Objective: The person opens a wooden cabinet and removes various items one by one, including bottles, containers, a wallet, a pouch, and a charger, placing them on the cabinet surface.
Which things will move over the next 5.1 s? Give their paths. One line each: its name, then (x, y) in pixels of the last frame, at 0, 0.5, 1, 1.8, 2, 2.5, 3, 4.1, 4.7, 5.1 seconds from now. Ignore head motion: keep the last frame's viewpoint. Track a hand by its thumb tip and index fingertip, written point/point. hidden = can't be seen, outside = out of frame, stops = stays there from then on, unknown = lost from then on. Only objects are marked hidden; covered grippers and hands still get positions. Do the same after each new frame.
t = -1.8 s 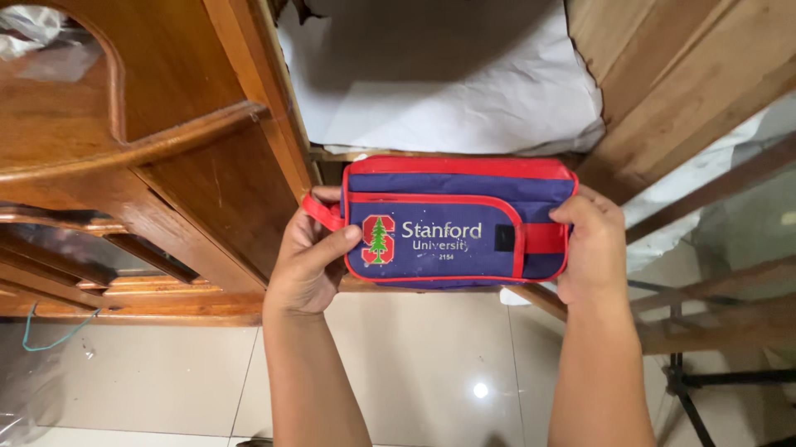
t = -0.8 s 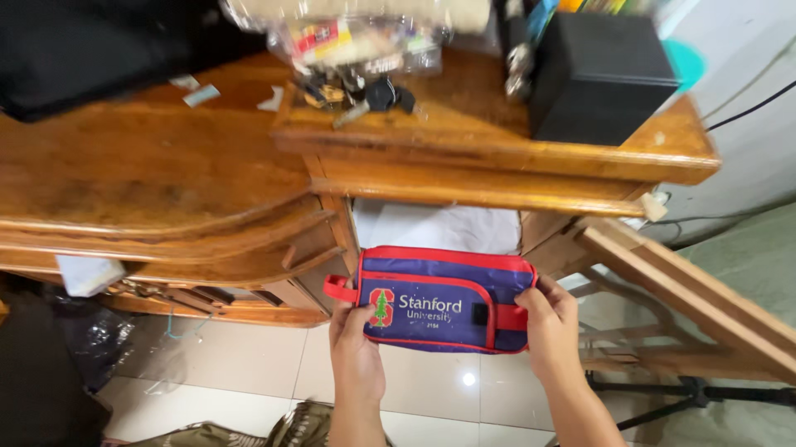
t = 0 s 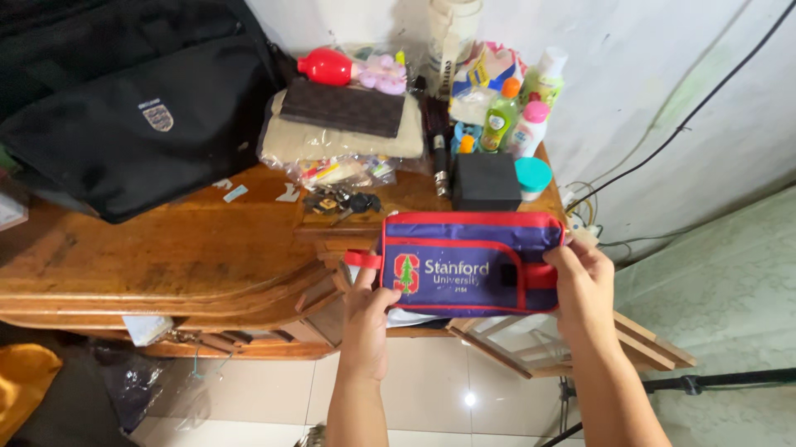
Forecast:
purple and red Stanford pouch: (471, 264) (491, 178) (487, 171) (494, 167) (494, 167) (494, 167) hidden hidden hidden hidden
left hand: (397, 290)/(392, 242) (426, 204)/(404, 172) (427, 198)/(405, 181) (345, 244)/(351, 241) (342, 271)/(355, 270) (369, 318)/(382, 320) (389, 307)/(406, 308) (391, 324)/(408, 310) (389, 319)/(407, 305) (386, 320)/(403, 305)
right hand: (551, 254)/(541, 239) (565, 170)/(563, 166) (557, 160)/(562, 158) (572, 207)/(598, 203) (557, 242)/(581, 236) (508, 301)/(521, 294) (461, 303)/(466, 300) (452, 315)/(453, 314) (447, 298)/(441, 296) (445, 285)/(440, 291)

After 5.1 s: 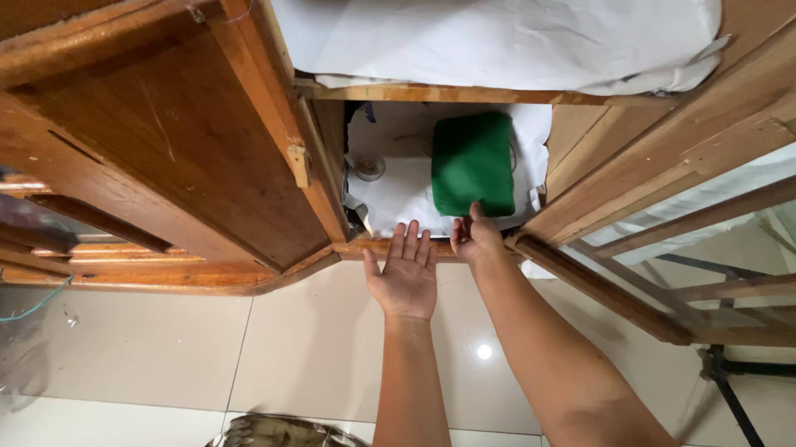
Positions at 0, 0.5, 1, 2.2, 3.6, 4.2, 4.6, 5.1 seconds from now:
green zip pouch: (473, 164) (487, 186) (493, 263) hidden hidden hidden hidden hidden
left hand: (366, 250)/(404, 223) (371, 252)/(409, 228) (368, 218)/(386, 206) unknown
right hand: (475, 201)/(465, 213) (493, 220)/(502, 204) (552, 233)/(553, 228) unknown

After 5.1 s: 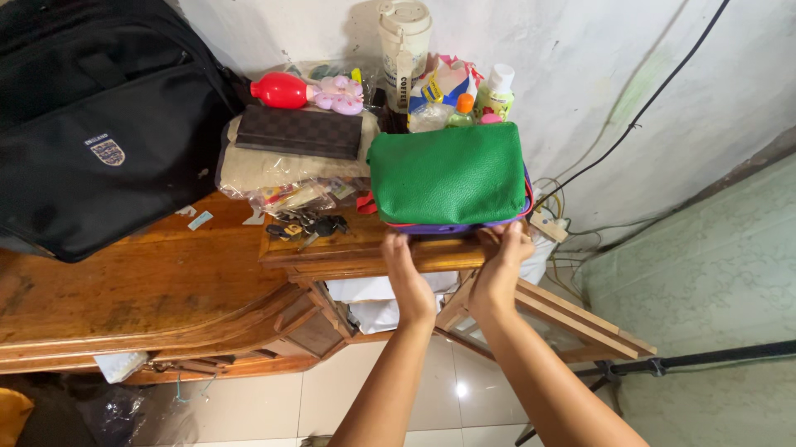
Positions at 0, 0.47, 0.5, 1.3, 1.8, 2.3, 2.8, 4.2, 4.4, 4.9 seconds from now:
left hand: (398, 244)/(398, 230) (401, 246)/(398, 230) (401, 246)/(396, 232) (327, 319)/(343, 292) (345, 343)/(362, 323) (361, 330)/(375, 312) (367, 334)/(381, 317) (387, 320)/(394, 315) (389, 322)/(395, 317) (393, 323)/(394, 318)
right hand: (519, 228)/(511, 231) (507, 233)/(503, 235) (508, 233)/(504, 235) (490, 292)/(491, 291) (458, 313)/(457, 311) (432, 313)/(428, 314) (433, 322)/(430, 323) (404, 313)/(409, 304) (395, 330)/(399, 321) (419, 304)/(426, 294)

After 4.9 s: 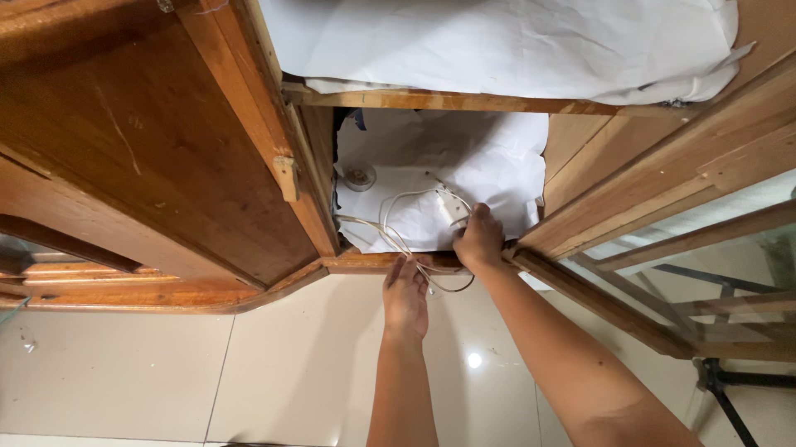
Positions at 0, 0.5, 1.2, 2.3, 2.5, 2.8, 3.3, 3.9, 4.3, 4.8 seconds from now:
white charger with cable: (451, 210) (450, 229) (643, 278) hidden hidden hidden hidden hidden hidden hidden
left hand: (410, 260)/(410, 252) (410, 262)/(412, 255) (492, 355)/(486, 322) unknown
right hand: (460, 231)/(476, 211) (470, 238)/(468, 234) (710, 332)/(703, 232) unknown

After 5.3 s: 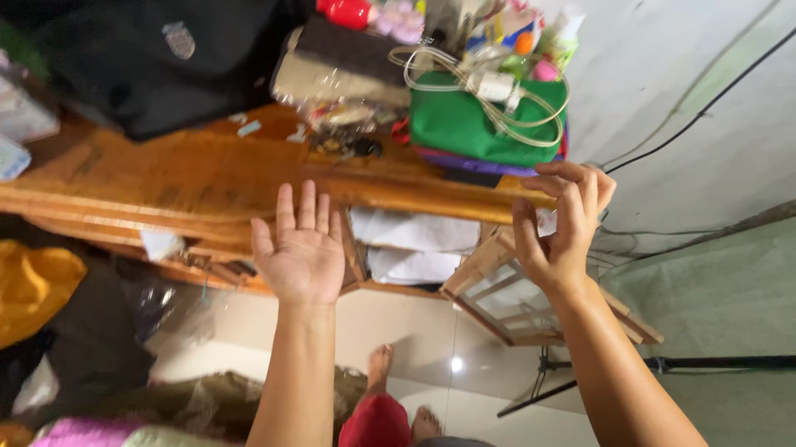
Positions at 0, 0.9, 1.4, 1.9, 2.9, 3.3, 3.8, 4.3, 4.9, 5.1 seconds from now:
small clear bottle: hidden hidden (383, 243) (383, 243) (383, 243) (386, 259) (396, 269) (390, 291) (385, 290) (396, 276)
left hand: (254, 219)/(287, 182) (281, 285)/(312, 262) (338, 285)/(360, 271) (357, 280)/(373, 268) (366, 277)/(374, 268) (366, 279)/(374, 269) (379, 285)/(386, 280) (367, 299)/(374, 291) (362, 293)/(370, 280) (365, 278)/(377, 264)
right hand: (522, 200)/(528, 181) (388, 284)/(385, 280) (392, 285)/(391, 282) (396, 280)/(396, 280) (383, 254)/(396, 237) (380, 266)/(390, 255) (386, 275)/(395, 263) (382, 301)/(393, 282) (375, 303)/(391, 276) (384, 293)/(405, 263)

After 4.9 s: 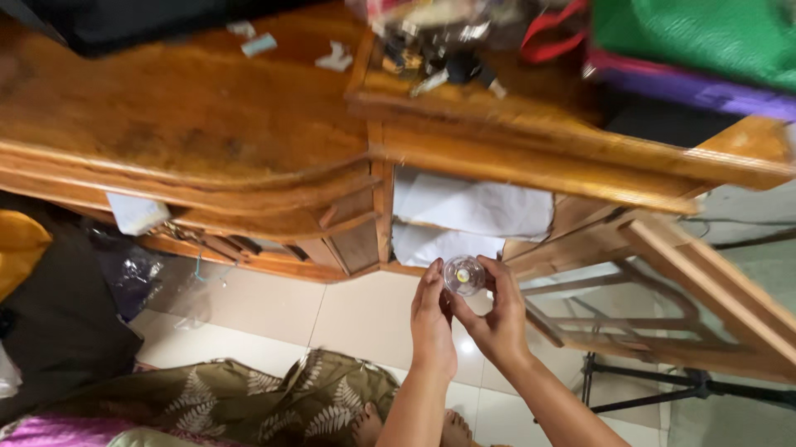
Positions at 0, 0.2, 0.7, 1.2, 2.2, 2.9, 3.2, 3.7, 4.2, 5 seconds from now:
small clear bottle: (464, 276) (498, 259) (626, 193) (550, 128) (521, 56) stops
wooden cabinet door with glass panel: (647, 298) (647, 298) (647, 298) (647, 298) (647, 298) (724, 275) (696, 293) (633, 297) (600, 311) (537, 238)
left hand: (433, 279)/(438, 261) (458, 261)/(467, 240) (597, 201)/(572, 168) (516, 125)/(503, 91) (494, 141)/(503, 84) (551, 212)/(550, 211) (633, 272)/(624, 273) (646, 334)/(629, 317) (631, 375)/(591, 331) (469, 283)/(460, 256)
right hand: (454, 294)/(481, 258) (490, 285)/(521, 241) (631, 235)/(695, 143) (543, 151)/(590, 94) (506, 125)/(524, 72) (661, 244)/(691, 216) (704, 284)/(743, 249) (674, 297)/(684, 284) (604, 293)/(627, 285) (492, 241)/(480, 245)

